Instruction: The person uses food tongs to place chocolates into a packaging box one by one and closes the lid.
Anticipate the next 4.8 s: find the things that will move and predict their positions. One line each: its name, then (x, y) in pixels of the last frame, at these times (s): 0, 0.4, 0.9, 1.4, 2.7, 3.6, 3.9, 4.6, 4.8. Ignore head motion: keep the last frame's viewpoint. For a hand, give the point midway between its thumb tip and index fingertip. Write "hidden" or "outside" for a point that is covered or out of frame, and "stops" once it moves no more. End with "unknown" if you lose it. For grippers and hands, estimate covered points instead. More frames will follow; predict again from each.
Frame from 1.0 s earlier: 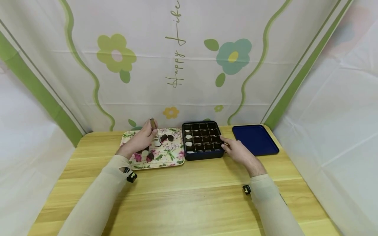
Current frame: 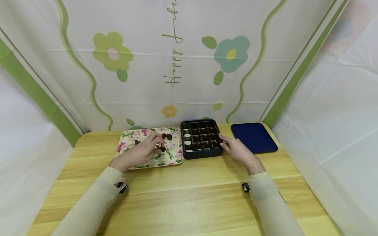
metal food tongs with white tips: (159, 143) (159, 140) (164, 139) (163, 138) (191, 127) (167, 127) (168, 127) (159, 133) (161, 133)
round dark chocolate: (162, 149) (165, 150) (166, 150) (166, 150) (195, 141) stops
round dark chocolate: (169, 136) (169, 136) (169, 136) (169, 136) hidden (170, 136) (172, 136) (167, 152) (167, 152)
left hand: (161, 149) (158, 137) (164, 142) (163, 139) (192, 127) (168, 126) (170, 125) (161, 125) (163, 130)

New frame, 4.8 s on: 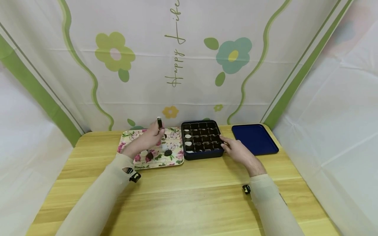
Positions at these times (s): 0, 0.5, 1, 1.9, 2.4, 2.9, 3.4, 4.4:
metal food tongs with white tips: (162, 133) (168, 141) (168, 142) (191, 120) (196, 122) (182, 121) (163, 125) (163, 128)
round dark chocolate: (168, 153) (168, 153) (177, 146) (193, 133) (197, 135) stops
left hand: (164, 130) (168, 140) (169, 140) (193, 119) (198, 120) (184, 118) (165, 122) (164, 127)

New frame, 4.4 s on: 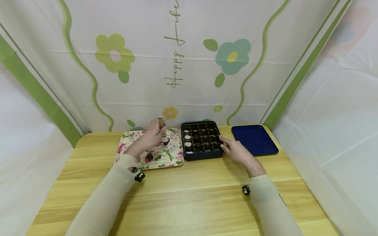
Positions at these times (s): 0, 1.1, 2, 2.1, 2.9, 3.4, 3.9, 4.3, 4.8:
metal food tongs with white tips: (163, 129) (166, 135) (166, 141) (165, 137) (170, 137) (158, 135) (162, 135) (165, 136) (185, 118)
round dark chocolate: (166, 142) (168, 140) (170, 147) (171, 146) (174, 142) (169, 150) (167, 151) (168, 148) (189, 131)
left hand: (163, 128) (167, 136) (167, 142) (166, 139) (172, 138) (158, 130) (162, 133) (165, 136) (186, 117)

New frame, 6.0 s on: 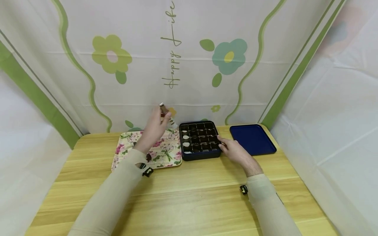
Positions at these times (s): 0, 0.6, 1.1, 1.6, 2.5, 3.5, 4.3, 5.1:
metal food tongs with white tips: (168, 115) (141, 128) (141, 130) (143, 133) (152, 133) (180, 132) (201, 138) (153, 131)
white chocolate: (145, 144) (145, 144) (145, 144) (155, 148) (156, 147) (185, 144) (204, 149) (203, 151)
left hand: (169, 113) (142, 126) (142, 127) (141, 127) (152, 131) (182, 130) (203, 137) (157, 130)

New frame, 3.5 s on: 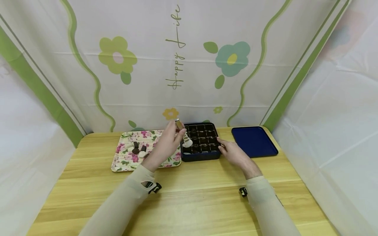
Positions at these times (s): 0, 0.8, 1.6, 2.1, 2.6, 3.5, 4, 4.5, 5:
metal food tongs with white tips: (182, 132) (204, 138) (156, 131) (139, 142) (140, 144) (148, 134) (157, 136) (161, 137) (163, 130)
white chocolate: (188, 144) (206, 150) stops
white chocolate: (142, 154) (142, 154) (142, 154) (142, 154) (142, 154) (160, 149) (161, 149) (162, 148) (169, 147)
left hand: (185, 130) (206, 137) (160, 130) (140, 141) (139, 142) (149, 128) (158, 133) (162, 134) (165, 130)

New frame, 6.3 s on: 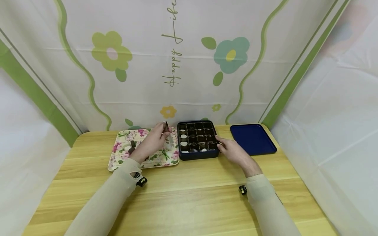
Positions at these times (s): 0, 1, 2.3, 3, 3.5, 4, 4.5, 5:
metal food tongs with white tips: (168, 134) (202, 130) (131, 123) (117, 133) (135, 130) (154, 143) stops
white chocolate: (171, 146) (202, 141) stops
left hand: (169, 132) (204, 128) (131, 121) (115, 130) (136, 130) (157, 147) (155, 139) (156, 142)

